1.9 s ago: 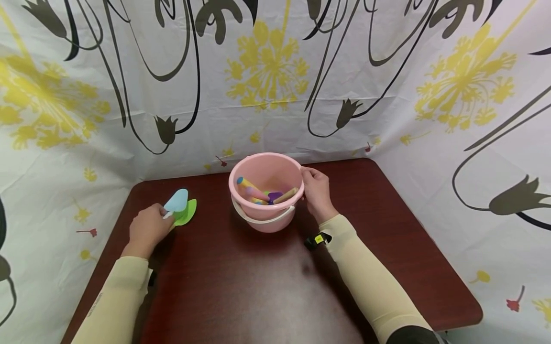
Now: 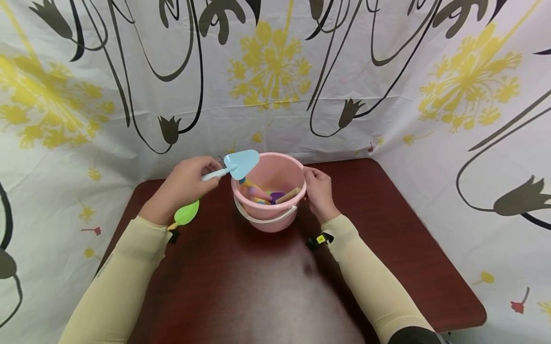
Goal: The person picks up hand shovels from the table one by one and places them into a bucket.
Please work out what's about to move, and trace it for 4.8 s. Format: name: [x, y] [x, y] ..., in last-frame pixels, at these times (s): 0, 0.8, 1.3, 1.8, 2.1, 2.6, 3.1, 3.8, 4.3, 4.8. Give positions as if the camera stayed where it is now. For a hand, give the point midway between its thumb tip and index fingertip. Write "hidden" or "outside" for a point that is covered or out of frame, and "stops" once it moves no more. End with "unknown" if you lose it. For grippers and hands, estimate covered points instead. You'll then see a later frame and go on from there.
light blue toy shovel: [226, 170] [257, 171] [266, 174] [271, 180] [271, 181] [274, 186] [274, 187] [271, 190] stops
left hand: [224, 176] [255, 175] [266, 176] [272, 182] [274, 184] [276, 186] [276, 187] [271, 187] [270, 188] [271, 180]

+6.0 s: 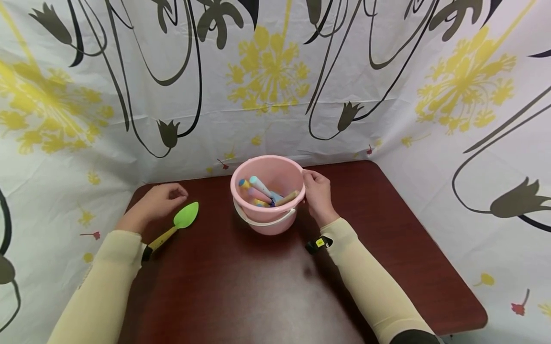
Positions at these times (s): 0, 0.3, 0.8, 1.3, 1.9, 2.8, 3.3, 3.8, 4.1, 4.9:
green shovel with yellow handle: [176, 226] [176, 226] [176, 226] [176, 226] [176, 226] [176, 225] [176, 225] [175, 220] [177, 212] [189, 182]
left hand: [192, 198] [176, 213] [169, 228] [173, 233] [174, 235] [174, 231] [174, 231] [174, 225] [175, 217] [185, 189]

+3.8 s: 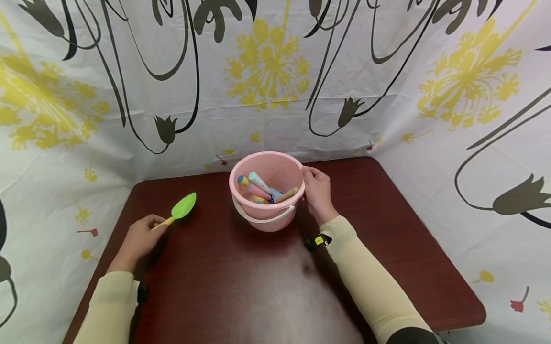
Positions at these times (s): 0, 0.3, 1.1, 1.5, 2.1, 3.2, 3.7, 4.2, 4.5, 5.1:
green shovel with yellow handle: [173, 218] [175, 210] [186, 179] [204, 172] [234, 170] [263, 177] [269, 181] [269, 182] [269, 183] [271, 187]
left hand: [172, 223] [173, 215] [183, 187] [200, 179] [230, 175] [257, 181] [265, 183] [267, 186] [271, 190] [275, 192]

